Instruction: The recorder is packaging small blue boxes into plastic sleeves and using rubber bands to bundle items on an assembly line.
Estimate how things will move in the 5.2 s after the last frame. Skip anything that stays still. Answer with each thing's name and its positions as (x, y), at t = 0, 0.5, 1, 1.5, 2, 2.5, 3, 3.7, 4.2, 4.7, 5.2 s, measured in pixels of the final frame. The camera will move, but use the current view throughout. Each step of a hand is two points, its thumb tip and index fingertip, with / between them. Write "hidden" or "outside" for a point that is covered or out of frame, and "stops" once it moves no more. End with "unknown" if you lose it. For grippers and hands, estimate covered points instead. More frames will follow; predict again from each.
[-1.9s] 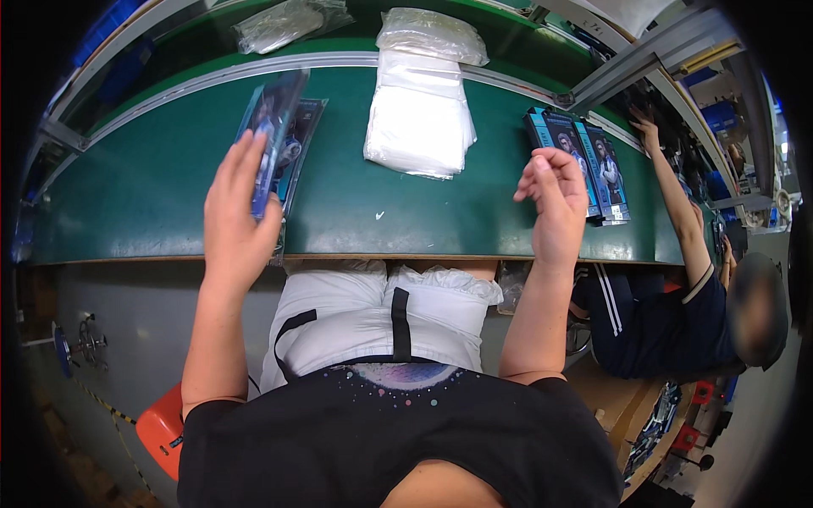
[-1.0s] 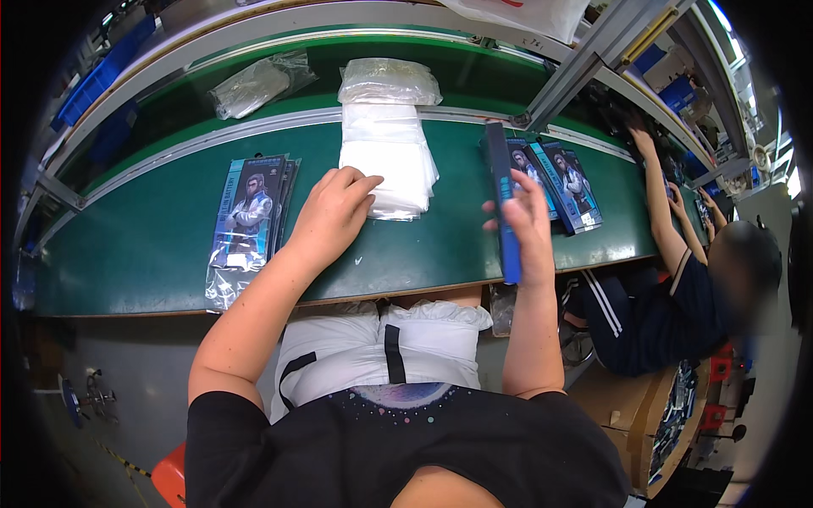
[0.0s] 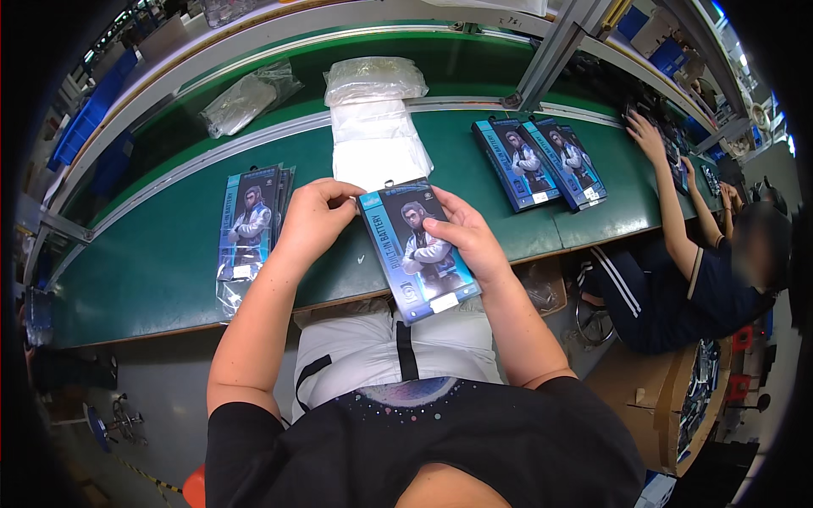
blue battery box: (418, 249) (412, 238) (375, 195) (444, 236) (251, 203) (240, 214) stops
blue battery box: (518, 163) (518, 163) (518, 163) (518, 163) (518, 163) (479, 203) (454, 250) (433, 257) (415, 228) (410, 230) (414, 244)
clear plastic sleeve: (381, 163) (393, 174) (367, 177) (444, 236) (251, 203) (238, 225) stops
left hand: (349, 204)/(359, 192) (361, 214)/(359, 192) (368, 210)/(379, 199) (366, 249)/(409, 245) (247, 248)/(241, 208) (326, 230)/(328, 206) (351, 203)/(364, 189) (354, 197)/(364, 189) (355, 189)/(363, 175) (345, 187)/(352, 177) (346, 206)/(361, 193)
right hand: (426, 223)/(421, 189) (427, 216)/(435, 219) (403, 263)/(428, 170) (367, 319)/(337, 308) (486, 181)/(511, 153) (452, 205)/(496, 167) (442, 289)/(468, 226) (444, 228)/(422, 215) (421, 206)/(392, 187) (413, 203)/(414, 180) (417, 209)/(418, 199)

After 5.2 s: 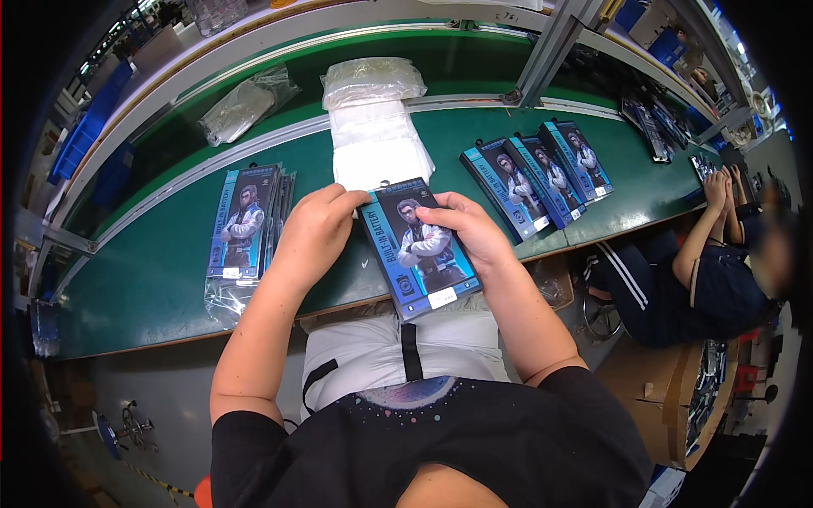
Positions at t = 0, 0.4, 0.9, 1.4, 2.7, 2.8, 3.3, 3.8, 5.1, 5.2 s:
blue battery box: (418, 248) (421, 258) (389, 265) (503, 229) (233, 215) stops
blue battery box: (549, 178) (549, 178) (549, 178) (549, 178) (517, 181) (508, 196) (507, 196) (464, 236) (417, 264) (424, 272)
clear plastic sleeve: (381, 159) (384, 166) (356, 204) (495, 248) (232, 226) stops
left hand: (349, 210)/(363, 197) (357, 228)/(372, 214) (349, 202)/(362, 194) (409, 265)/(441, 253) (250, 252)/(238, 220) (250, 249)/(237, 218) (353, 208)/(364, 190) (361, 199)/(368, 186) (362, 205)/(364, 195) (359, 202)/(362, 194)
right hand: (420, 211)/(421, 201) (421, 223)/(415, 220) (406, 271)/(410, 244) (518, 240)/(517, 226) (495, 202)/(530, 169) (489, 201)/(525, 168) (485, 209)/(528, 156) (485, 192)/(467, 196) (427, 227)/(394, 207) (432, 234)/(399, 214)

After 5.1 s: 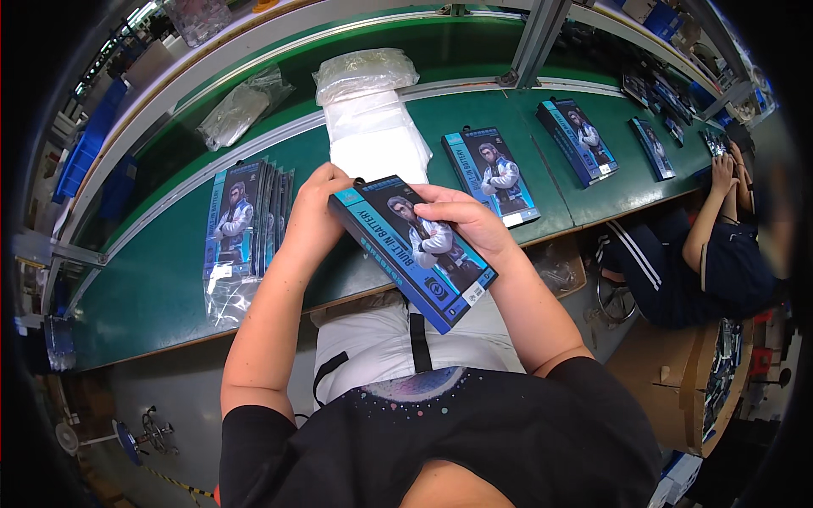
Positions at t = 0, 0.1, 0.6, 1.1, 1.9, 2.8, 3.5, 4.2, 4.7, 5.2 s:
blue battery box: (414, 251) (422, 259) (420, 252) (414, 249) (375, 146) (372, 251) (234, 208) (230, 213) stops
blue battery box: (493, 177) (493, 177) (493, 177) (493, 177) (493, 177) (493, 177) (486, 170) (507, 206) (414, 242) (422, 234)
clear plastic sleeve: (377, 152) (379, 152) (376, 156) (387, 179) (386, 168) (365, 259) (233, 220) (229, 225) stops
left hand: (359, 196)/(361, 186) (357, 194)/(359, 186) (349, 210)/(360, 194) (360, 239)/(377, 210) (418, 281)/(441, 257) (313, 306)/(341, 249) (247, 250)/(230, 207) (363, 198)/(371, 186) (358, 190)/(361, 178) (351, 195)/(357, 178)
right hand: (423, 214)/(390, 196) (428, 221)/(396, 203) (426, 218)/(424, 183) (431, 219)/(436, 215) (427, 243)/(448, 159) (438, 196)/(426, 197) (469, 198)/(512, 158) (527, 188)/(475, 195) (419, 210)/(394, 182) (424, 207)/(428, 177)

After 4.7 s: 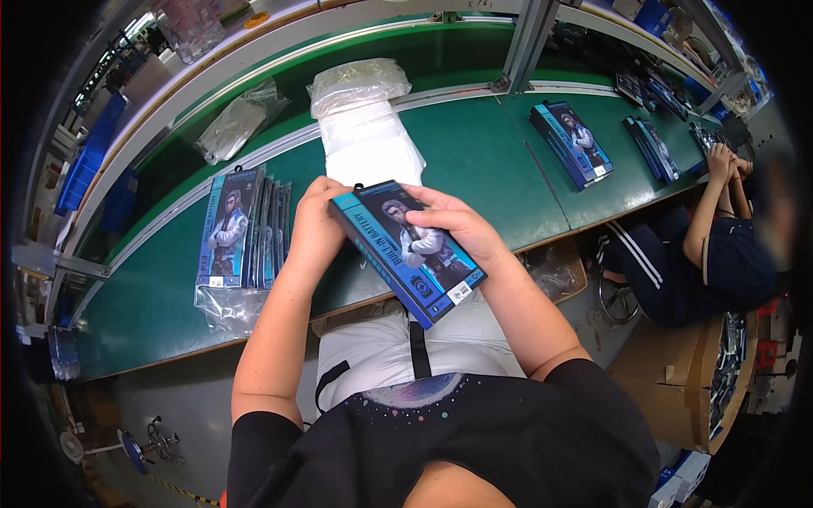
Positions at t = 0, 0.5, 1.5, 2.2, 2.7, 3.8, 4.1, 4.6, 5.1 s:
blue battery box: (409, 251) (417, 243) (406, 251) (425, 154) (459, 201) (384, 188) (405, 227) (220, 220) (213, 228)
blue battery box: (575, 142) (575, 142) (575, 142) (575, 142) (575, 142) (575, 142) (575, 142) (579, 142) (520, 150)
blue battery box: hidden hidden hidden hidden hidden hidden hidden (560, 151) (494, 179)
clear plastic sleeve: (372, 155) (372, 160) (382, 178) (438, 182) (450, 217) (380, 208) (396, 236) (221, 231) (213, 240)
left hand: (354, 202)/(357, 190) (347, 207)/(353, 190) (377, 178)/(392, 181) (430, 276)/(460, 250) (377, 212)/(417, 211) (330, 238)/(361, 198) (333, 281)/(359, 221) (228, 252)/(214, 222) (341, 215)/(350, 197)
right hand: (413, 220)/(389, 193) (419, 217)/(423, 186) (424, 221)/(424, 207) (501, 229)/(496, 191) (411, 269)/(380, 206) (493, 197)/(479, 211) (528, 181)/(510, 182) (579, 128)/(602, 126) (515, 154)/(539, 153)

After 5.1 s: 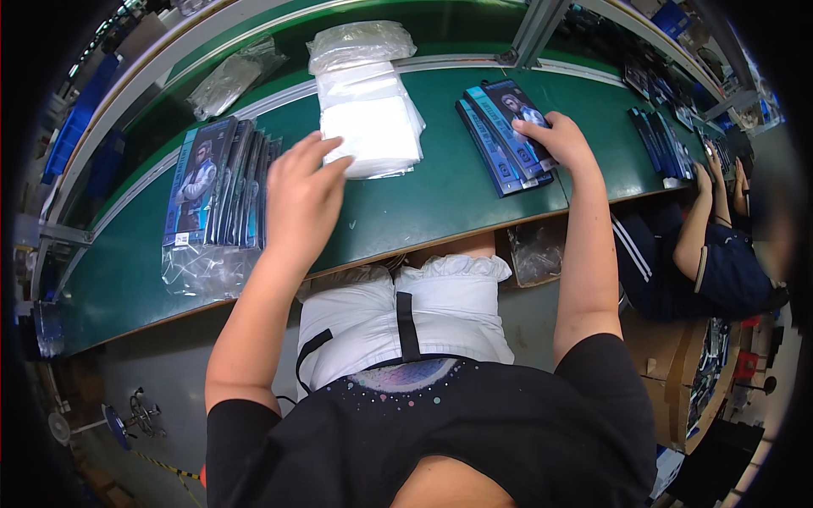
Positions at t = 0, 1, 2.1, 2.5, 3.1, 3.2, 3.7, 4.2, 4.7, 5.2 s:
blue battery box: (521, 124) (414, 241) (403, 215) (395, 198) (428, 104) (478, 205) (396, 208) (202, 166) (204, 175) (204, 175)
blue battery box: (493, 150) (502, 136) (502, 136) (502, 136) (502, 136) (502, 136) (502, 136) (502, 136) (483, 145) (490, 184)
clear plastic sleeve: (371, 127) (368, 127) (368, 120) (379, 138) (434, 132) (472, 223) (386, 218) (201, 179) (201, 188) (201, 188)
left hand: (332, 174)/(343, 155) (359, 162)/(361, 152) (334, 172)/(347, 150) (341, 168)/(339, 149) (400, 214)/(428, 207) (387, 211)/(425, 209) (338, 252)/(363, 206) (207, 205)/(189, 166) (339, 187)/(349, 166) (353, 161)/(358, 148)
right hand: (516, 127)/(540, 129) (427, 202)/(392, 173) (407, 183)/(411, 163) (407, 178)/(424, 190) (474, 186)/(481, 134) (498, 200)/(486, 172) (481, 168)/(484, 150) (487, 155)/(481, 155) (467, 166)/(505, 128) (500, 166)/(451, 168)

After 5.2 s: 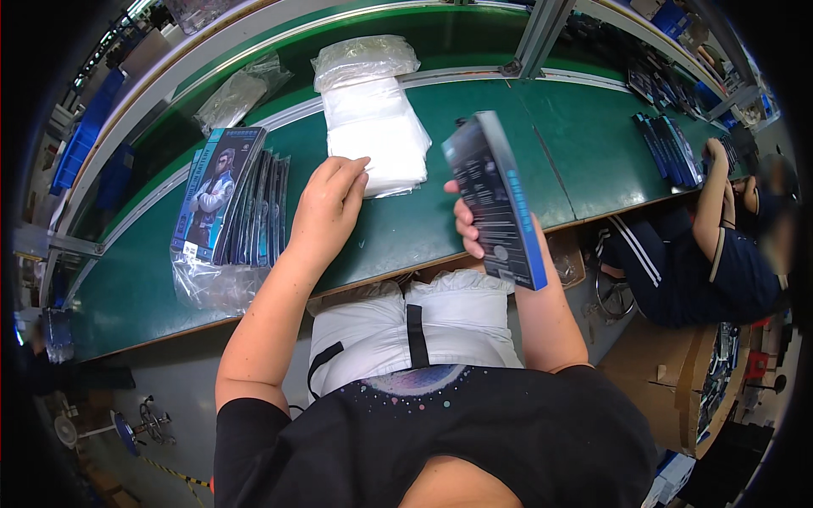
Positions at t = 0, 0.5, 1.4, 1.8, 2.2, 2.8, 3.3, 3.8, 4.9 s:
blue battery box: (497, 201) (422, 246) (425, 234) (390, 252) (462, 136) (421, 215) (211, 164) (210, 191) (210, 191)
clear plastic sleeve: (376, 144) (375, 136) (392, 156) (367, 174) (462, 160) (411, 227) (210, 180) (209, 207) (209, 207)
left hand: (362, 177)/(367, 164) (358, 189)/(362, 179) (364, 213)/(379, 186) (345, 188)/(366, 185) (429, 261)/(467, 235) (375, 258)/(396, 211) (193, 260)/(163, 205) (175, 203)/(152, 182) (84, 251)/(104, 224)
right hand: (506, 181)/(458, 183) (426, 211)/(396, 187) (438, 205)/(442, 195) (408, 254)/(406, 226) (498, 209)/(506, 169) (477, 200)/(481, 176) (500, 169)/(497, 164) (336, 204)/(332, 175) (273, 137)/(281, 180)

